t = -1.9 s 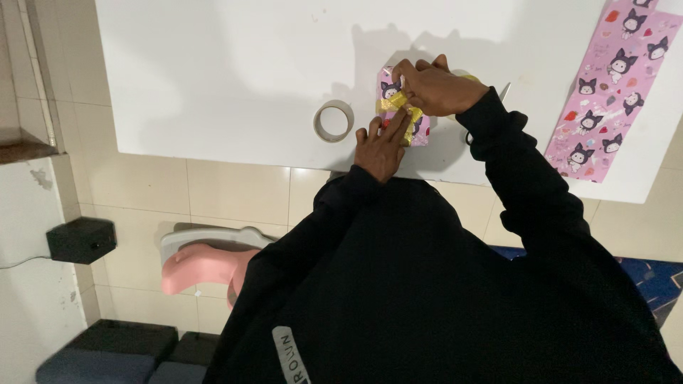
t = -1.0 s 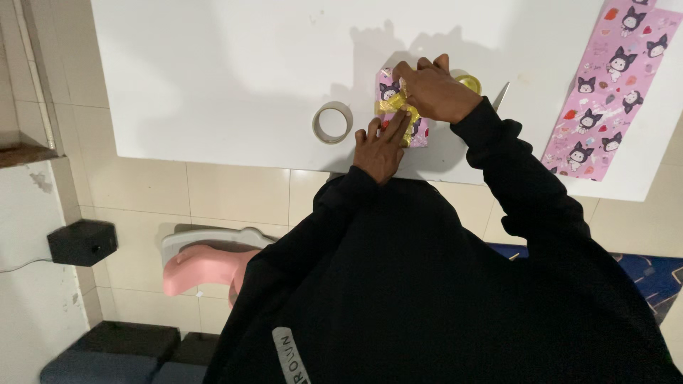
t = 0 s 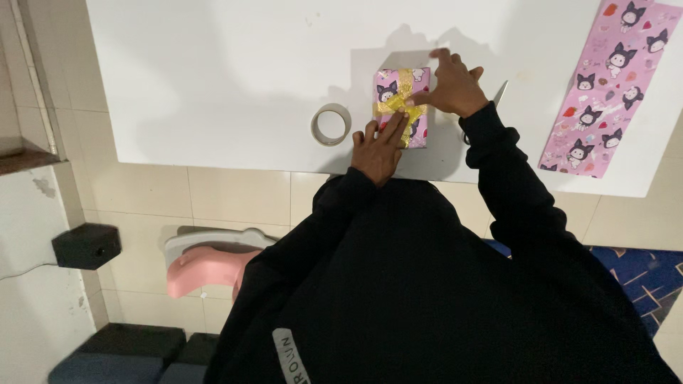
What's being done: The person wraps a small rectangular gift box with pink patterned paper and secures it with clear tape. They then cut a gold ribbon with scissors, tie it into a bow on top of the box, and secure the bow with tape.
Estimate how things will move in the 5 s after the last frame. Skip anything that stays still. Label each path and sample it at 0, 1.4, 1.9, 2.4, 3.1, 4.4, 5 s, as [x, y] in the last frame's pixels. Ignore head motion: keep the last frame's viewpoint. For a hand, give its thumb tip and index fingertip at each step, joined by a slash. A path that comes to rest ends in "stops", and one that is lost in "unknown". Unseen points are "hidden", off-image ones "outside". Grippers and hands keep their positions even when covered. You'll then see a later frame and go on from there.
left hand: [395, 155]/[405, 117] [398, 155]/[409, 115] [397, 154]/[410, 116] [398, 153]/[409, 119] [403, 159]/[407, 130] [394, 104]/[394, 96] [392, 114]/[393, 98]
right hand: [408, 106]/[434, 57] [423, 126]/[409, 106] [428, 127]/[408, 107] [428, 132]/[409, 114] [425, 134]/[406, 115] [420, 142]/[409, 113] [416, 146]/[404, 122]

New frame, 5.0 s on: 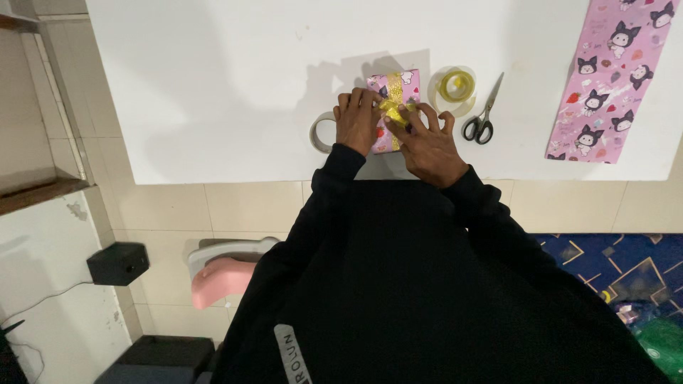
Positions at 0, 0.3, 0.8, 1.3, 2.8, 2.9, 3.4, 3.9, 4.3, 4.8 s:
left hand: [379, 116]/[378, 101] [379, 119]/[379, 102] [379, 112]/[382, 98] [379, 113]/[393, 89] [381, 112]/[396, 93] [386, 112]/[397, 92] [390, 111]/[397, 91] [382, 114]/[388, 88] [393, 115]/[384, 85] [397, 112]/[387, 82]
right hand: [403, 146]/[389, 123] [402, 145]/[388, 121] [408, 145]/[399, 120] [403, 146]/[396, 119] [411, 144]/[398, 120] [410, 146]/[397, 121] [407, 144]/[397, 120] [405, 148]/[400, 122] [438, 128]/[441, 106] [481, 125]/[479, 109]

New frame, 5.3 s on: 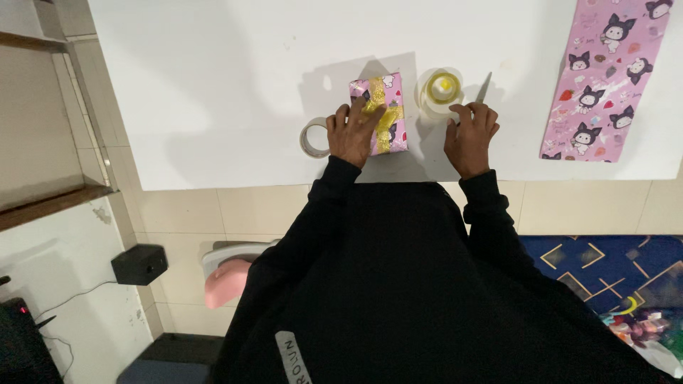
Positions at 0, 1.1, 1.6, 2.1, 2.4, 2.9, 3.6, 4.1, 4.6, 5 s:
roll of gold ribbon: [443, 87] [443, 87] [449, 88] [449, 92] [460, 91] [458, 100] [456, 107] [450, 104] [445, 105] [441, 106]
left hand: [367, 123]/[381, 108] [438, 157]/[437, 132] [449, 133]/[442, 131] [442, 136]/[438, 137] [440, 136]/[435, 135] [438, 134]/[430, 134] [415, 140]/[417, 133] [417, 144]/[419, 137] [424, 140]/[417, 135] [417, 130]/[414, 125]
right hand: [451, 123]/[452, 108] [454, 129]/[452, 124] [460, 131]/[453, 128] [460, 113]/[456, 102] [471, 106]/[471, 96] [471, 116]/[470, 103] [458, 113]/[465, 105] [436, 122]/[436, 119] [434, 112]/[435, 108] [439, 107]/[452, 106]

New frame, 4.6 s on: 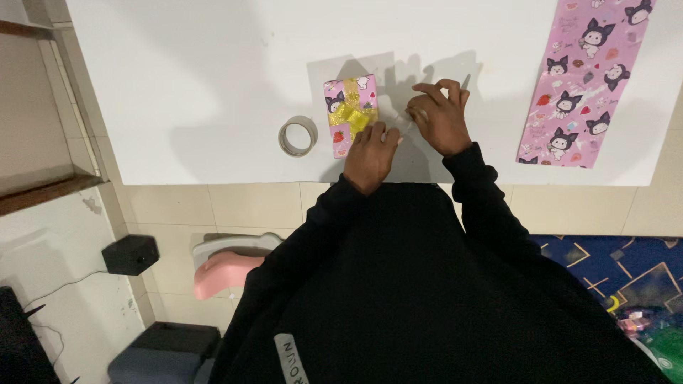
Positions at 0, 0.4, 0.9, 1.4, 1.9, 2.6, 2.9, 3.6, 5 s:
roll of gold ribbon: [423, 106] [419, 107] [409, 108] [409, 109] [412, 102] [417, 108] [418, 105] stops
left hand: [399, 142]/[392, 137] [392, 132]/[389, 127] [392, 127]/[391, 123] [398, 126]/[393, 120] [399, 128]/[396, 111] [405, 126]/[400, 125] [406, 125]/[397, 126] [413, 127]/[399, 103] [414, 156]/[397, 103]
right hand: [411, 113]/[412, 109] [414, 109]/[427, 109] [428, 125]/[422, 92] [414, 118]/[415, 99] [417, 112]/[418, 110] [421, 107]/[422, 110] [435, 102]/[430, 100] [424, 109]/[433, 110] [426, 106]/[423, 103]

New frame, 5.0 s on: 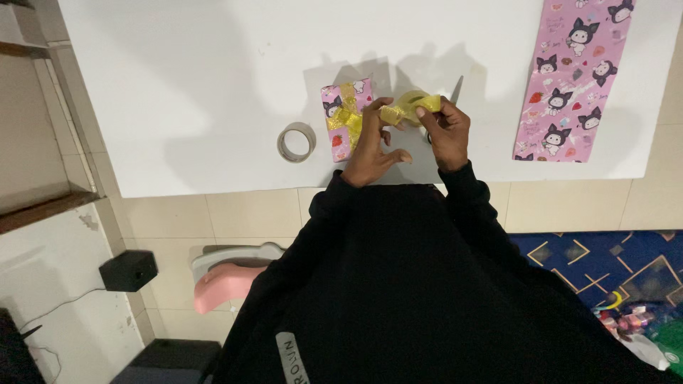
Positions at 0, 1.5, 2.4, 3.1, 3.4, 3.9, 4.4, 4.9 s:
left hand: [411, 157]/[391, 107] [361, 135]/[361, 122] [343, 123]/[355, 134] [337, 121]/[332, 108] [338, 121]/[331, 108] [337, 121]/[330, 112] [331, 115]/[327, 108] [331, 114]/[326, 110]
right hand: [420, 109]/[418, 106] [422, 139]/[400, 117] [382, 154]/[375, 150] [388, 156]/[386, 158] [384, 147]/[386, 145] [372, 135]/[378, 132] stops

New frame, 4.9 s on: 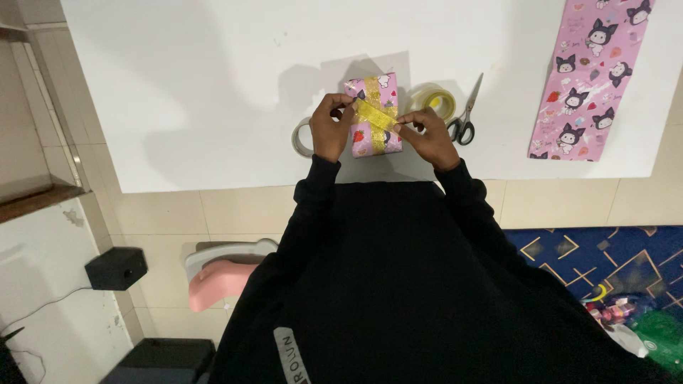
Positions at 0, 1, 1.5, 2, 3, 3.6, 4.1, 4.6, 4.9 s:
black-handled scissors: [466, 115] [466, 115] [466, 115] [466, 115] [469, 113] [476, 114] [429, 146] [403, 153] [402, 151]
left hand: [353, 105]/[348, 101] [389, 131]/[383, 119] [421, 132]/[423, 114] [415, 127]/[417, 112] [367, 109]/[364, 100] [370, 109]/[366, 100] [372, 107]/[368, 99] [368, 108]/[365, 103] [369, 112]/[366, 107]
right hand: [395, 129]/[398, 125] [408, 128]/[409, 123] [428, 126]/[425, 124] [423, 126]/[422, 118] [455, 132]/[477, 121] [458, 139]/[477, 122] [437, 166]/[416, 161] [404, 170]/[391, 165] [397, 166]/[390, 156]

